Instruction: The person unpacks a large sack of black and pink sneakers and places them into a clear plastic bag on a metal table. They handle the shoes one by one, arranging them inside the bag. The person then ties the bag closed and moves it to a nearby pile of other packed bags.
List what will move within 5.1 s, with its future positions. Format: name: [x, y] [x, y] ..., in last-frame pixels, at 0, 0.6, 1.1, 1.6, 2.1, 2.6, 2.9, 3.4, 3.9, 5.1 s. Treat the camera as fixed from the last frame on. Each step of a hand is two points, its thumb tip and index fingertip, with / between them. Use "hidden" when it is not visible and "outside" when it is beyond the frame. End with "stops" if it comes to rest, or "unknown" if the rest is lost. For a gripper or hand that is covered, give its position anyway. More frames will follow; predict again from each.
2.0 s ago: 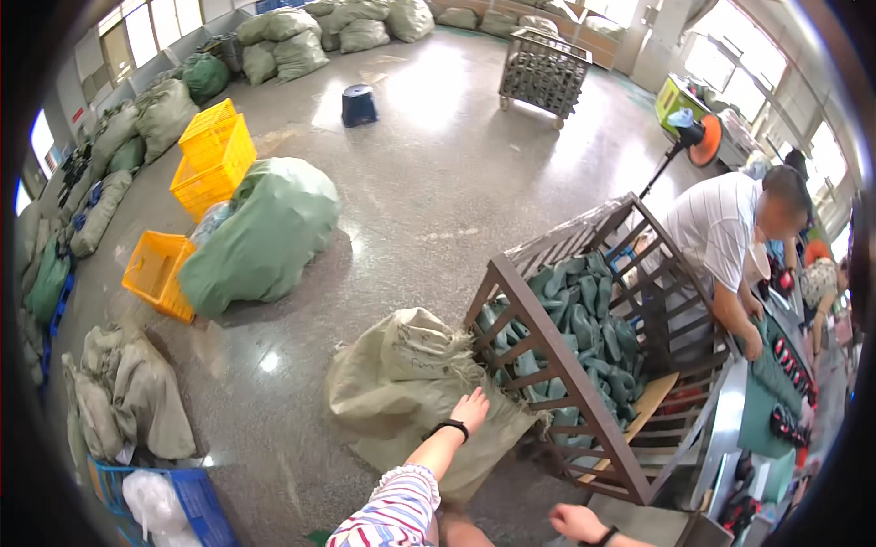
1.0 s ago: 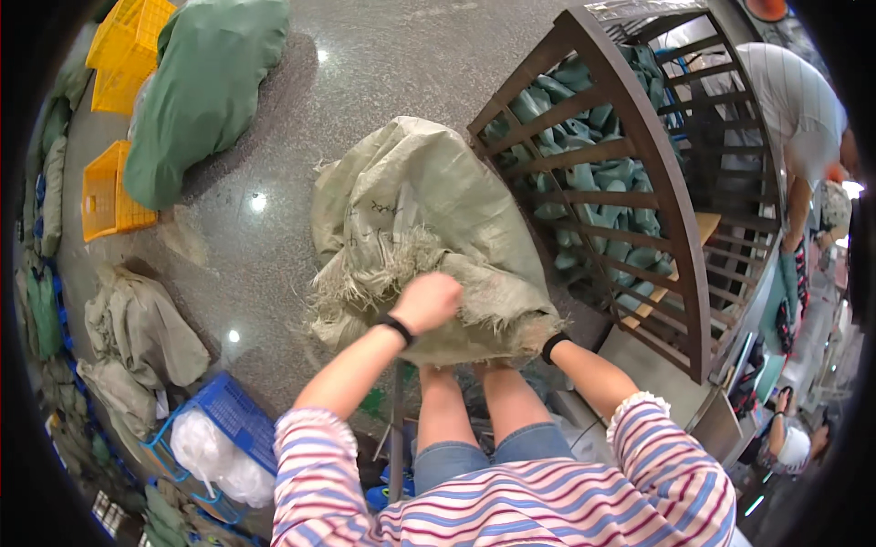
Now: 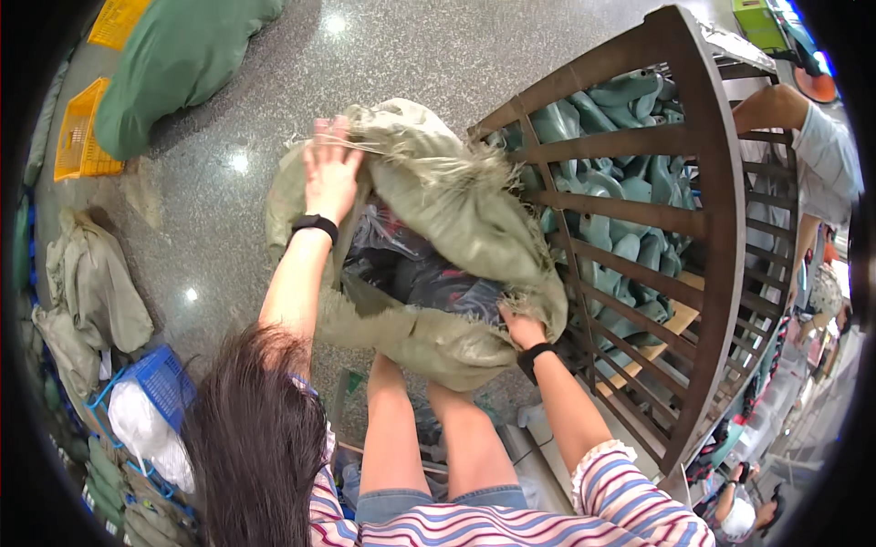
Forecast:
beige woven sack: [418, 239] [413, 236] [399, 219] stops
small clear plastic bag of shoes: [454, 290] [440, 291] [452, 381] hidden hidden [669, 530] [674, 521] [677, 519] [688, 513] [673, 521]
large clear plastic bag of shoes: [381, 246] [377, 260] [373, 274] [312, 470] [485, 463] outside [733, 543] [750, 466] [736, 450] [719, 470]
left hand: [348, 172]/[358, 150] [394, 253]/[384, 230] [349, 280]/[349, 268] [187, 484]/[184, 482] [452, 523]/[444, 500] outside unknown
right hand: [494, 315]/[512, 310] [483, 325]/[478, 331] [476, 414]/[479, 400] outside unknown

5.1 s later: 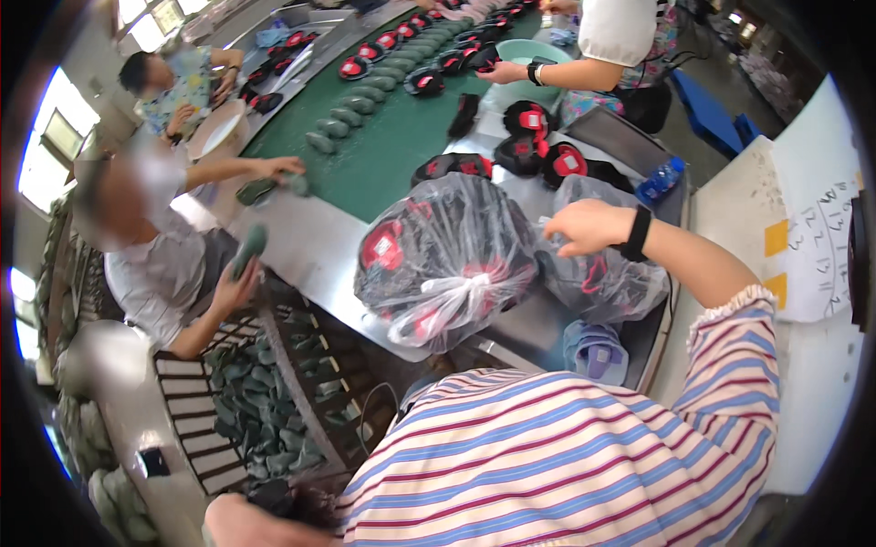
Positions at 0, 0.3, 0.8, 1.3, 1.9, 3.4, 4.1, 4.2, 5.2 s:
small clear plastic bag of shoes: [602, 260] [613, 233] stops
left hand: outside [330, 363]/[320, 337] [444, 270]/[455, 234] [477, 268]/[478, 254] [449, 251]/[446, 217] [409, 282]/[403, 244] [367, 198]/[371, 183] [365, 200]/[371, 187] [393, 338]/[403, 327]
right hand: [564, 259]/[552, 238] [458, 286]/[465, 269] [480, 234]/[484, 236] [512, 251]/[504, 234] [496, 217]/[468, 188] [527, 295]/[528, 291] [475, 170]/[472, 157] [477, 173]/[475, 164] [546, 262]/[535, 257]

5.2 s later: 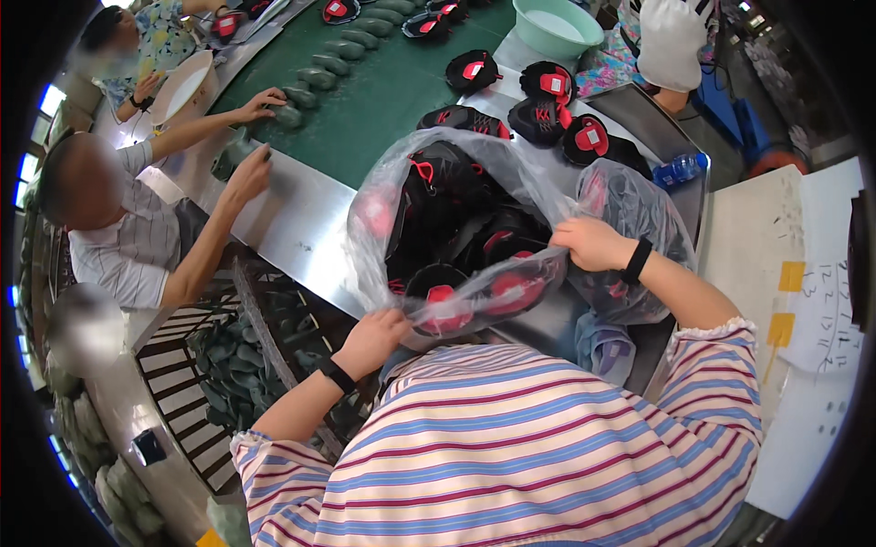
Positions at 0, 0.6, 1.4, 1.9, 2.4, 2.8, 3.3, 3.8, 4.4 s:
large clear plastic bag of shoes: [458, 235] [465, 229] [467, 238] [463, 255] [463, 255] [463, 255] [463, 255] [457, 251] [457, 248]
black and pink sneaker upper: hidden [452, 150] [391, 173] [412, 142] [399, 131] [337, 93] [333, 59] [228, 70] [228, 70]
black and pink sneaker upper: hidden hidden [465, 163] [471, 185] [535, 151] [451, 225] [449, 108] [453, 115] [453, 115]
black and pink sneaker upper: hidden hidden hidden hidden hidden [435, 168] [435, 168] [435, 168] [447, 187]
left hand: [399, 337]/[410, 324] [401, 215]/[387, 172] [349, 245]/[355, 220] [404, 155]/[395, 136] [371, 139]/[367, 121] [306, 130]/[321, 108] [315, 70]/[313, 73] [389, 129]/[396, 137] [419, 190]/[418, 158]
right hand: [569, 254]/[556, 247] [485, 175]/[478, 145] [425, 187]/[415, 167] [472, 149]/[473, 119] [586, 139]/[555, 122] [491, 229]/[498, 210] [442, 95]/[439, 91] [487, 178]/[489, 176] [497, 170]/[491, 145]

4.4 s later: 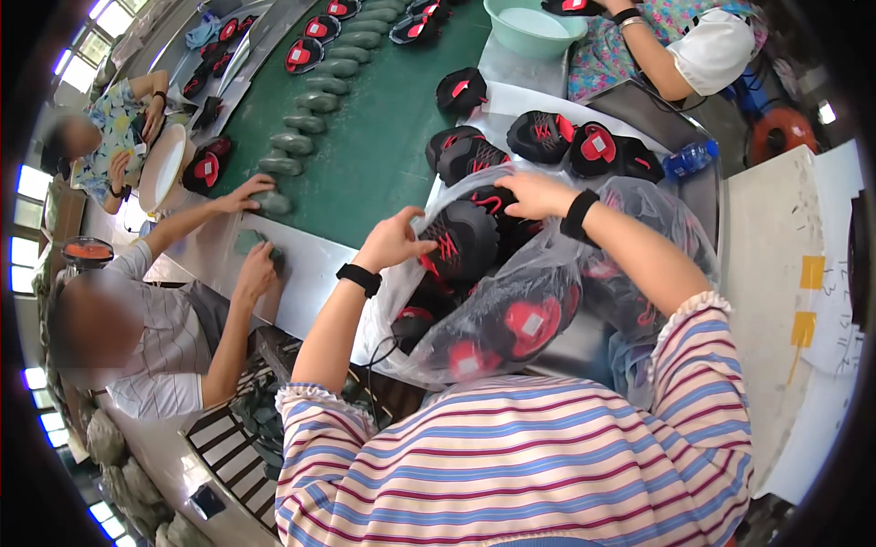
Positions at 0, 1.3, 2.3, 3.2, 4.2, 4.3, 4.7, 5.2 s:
large clear plastic bag of shoes: [479, 280] [476, 300] stops
black and pink sneaker upper: [461, 239] [370, 132] stops
black and pink sneaker upper: [500, 208] [496, 226] [411, 114] stops
black and pink sneaker upper: hidden [437, 261] [367, 237] [395, 329] [396, 299] [381, 290] [374, 263] [352, 250]
black and pink sneaker upper: hidden hidden hidden [460, 249] [472, 278] [490, 282] [458, 254] [532, 230]
left hand: [434, 250]/[425, 215] [436, 242]/[429, 223] [352, 210]/[363, 201] [363, 301]/[373, 284] [347, 294]/[366, 276] [346, 292]/[360, 276] [358, 267]/[356, 240] [313, 264]/[307, 249]
right hand: [509, 213]/[497, 185] [512, 214]/[483, 209] [442, 147]/[445, 112] [427, 257]/[429, 243] [468, 268]/[443, 230] [499, 262]/[457, 227] [517, 246]/[475, 181] [504, 211]/[459, 227]

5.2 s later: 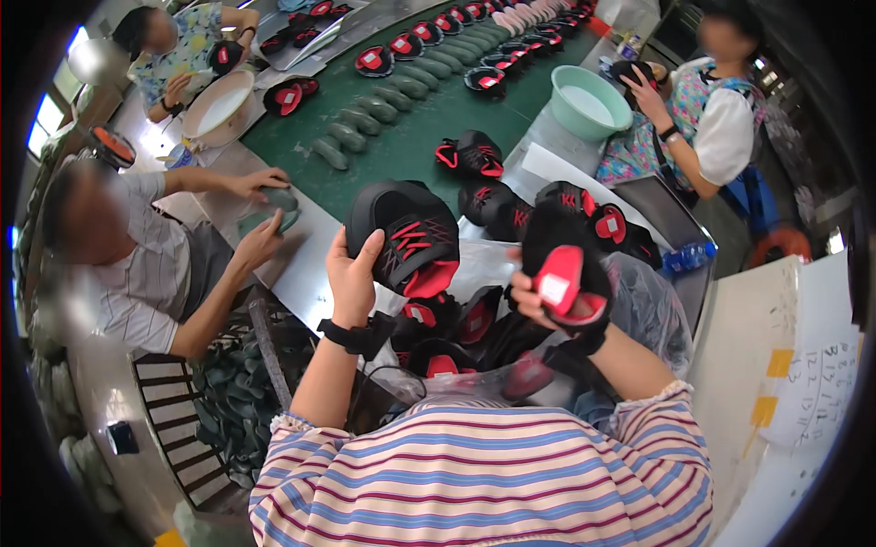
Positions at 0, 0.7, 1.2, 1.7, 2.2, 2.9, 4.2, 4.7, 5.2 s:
black and pink sneaker upper: [404, 239] [362, 200] [276, 128] [276, 128] [276, 128] [276, 128] [276, 128] [276, 128] hidden
black and pink sneaker upper: [564, 267] [498, 221] [428, 211] stops
black and pink sneaker upper: hidden [421, 313] [421, 313] [416, 317] [411, 308] [408, 267] [389, 160] [380, 156] [380, 156]
black and pink sneaker upper: hidden [474, 317] [474, 317] [470, 330] [521, 293] [523, 274] [431, 140] stops
black and pink sneaker upper: [441, 362] [441, 362] [441, 362] [441, 362] [441, 362] [441, 362] [441, 362] [476, 313] [392, 249]
left hand: [379, 235]/[374, 222] [330, 206]/[322, 183] [415, 253]/[426, 243] [384, 347]/[405, 312] [407, 327]/[407, 304] [386, 268]/[375, 253] [399, 202]/[397, 194] [474, 324]/[473, 313] [377, 292]/[384, 257]
right hand: [547, 246]/[506, 249] [522, 196]/[531, 177] [504, 296]/[496, 292] [470, 320]/[461, 315] [548, 279]/[541, 284] [557, 260]/[537, 200] [504, 200]/[503, 196] [514, 328]/[503, 307] [471, 324]/[452, 277]

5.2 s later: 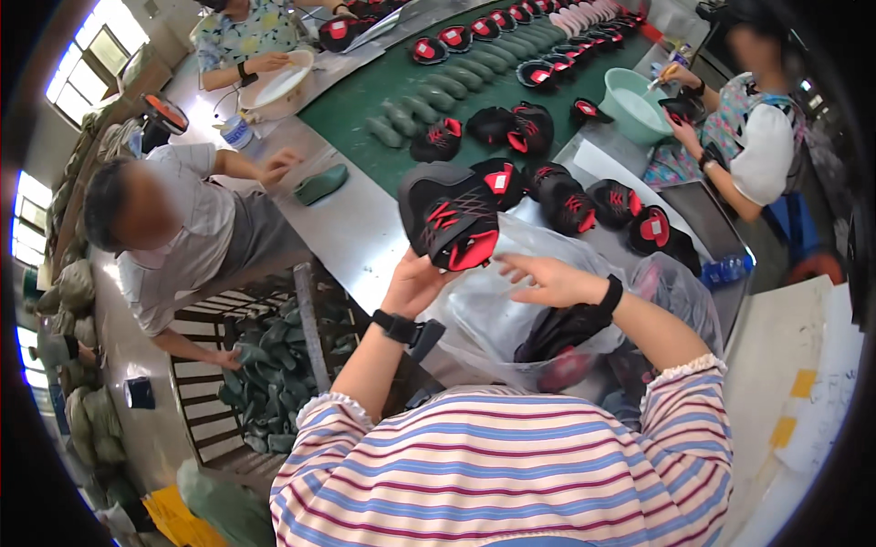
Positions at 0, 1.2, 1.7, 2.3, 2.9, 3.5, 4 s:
large clear plastic bag of shoes: [520, 315] [520, 315] [520, 315] [515, 334] [526, 313] stops
black and pink sneaker upper: [558, 332] [569, 331] [545, 349] [579, 333] [484, 297] [479, 302] [484, 281]
black and pink sneaker upper: hidden hidden hidden hidden [537, 355] [537, 355] [566, 293]
left hand: [429, 258]/[440, 226] [528, 354]/[548, 303] [517, 390]/[511, 374] [532, 398]/[538, 385] [511, 336]/[484, 298] [465, 319]/[463, 301] [456, 304]/[467, 278]
right hand: [519, 303]/[505, 256] [585, 351]/[595, 303] [561, 358]/[543, 332] [615, 320]/[611, 295] [496, 400]/[485, 375] [569, 350]/[572, 318] [587, 312]/[548, 296]

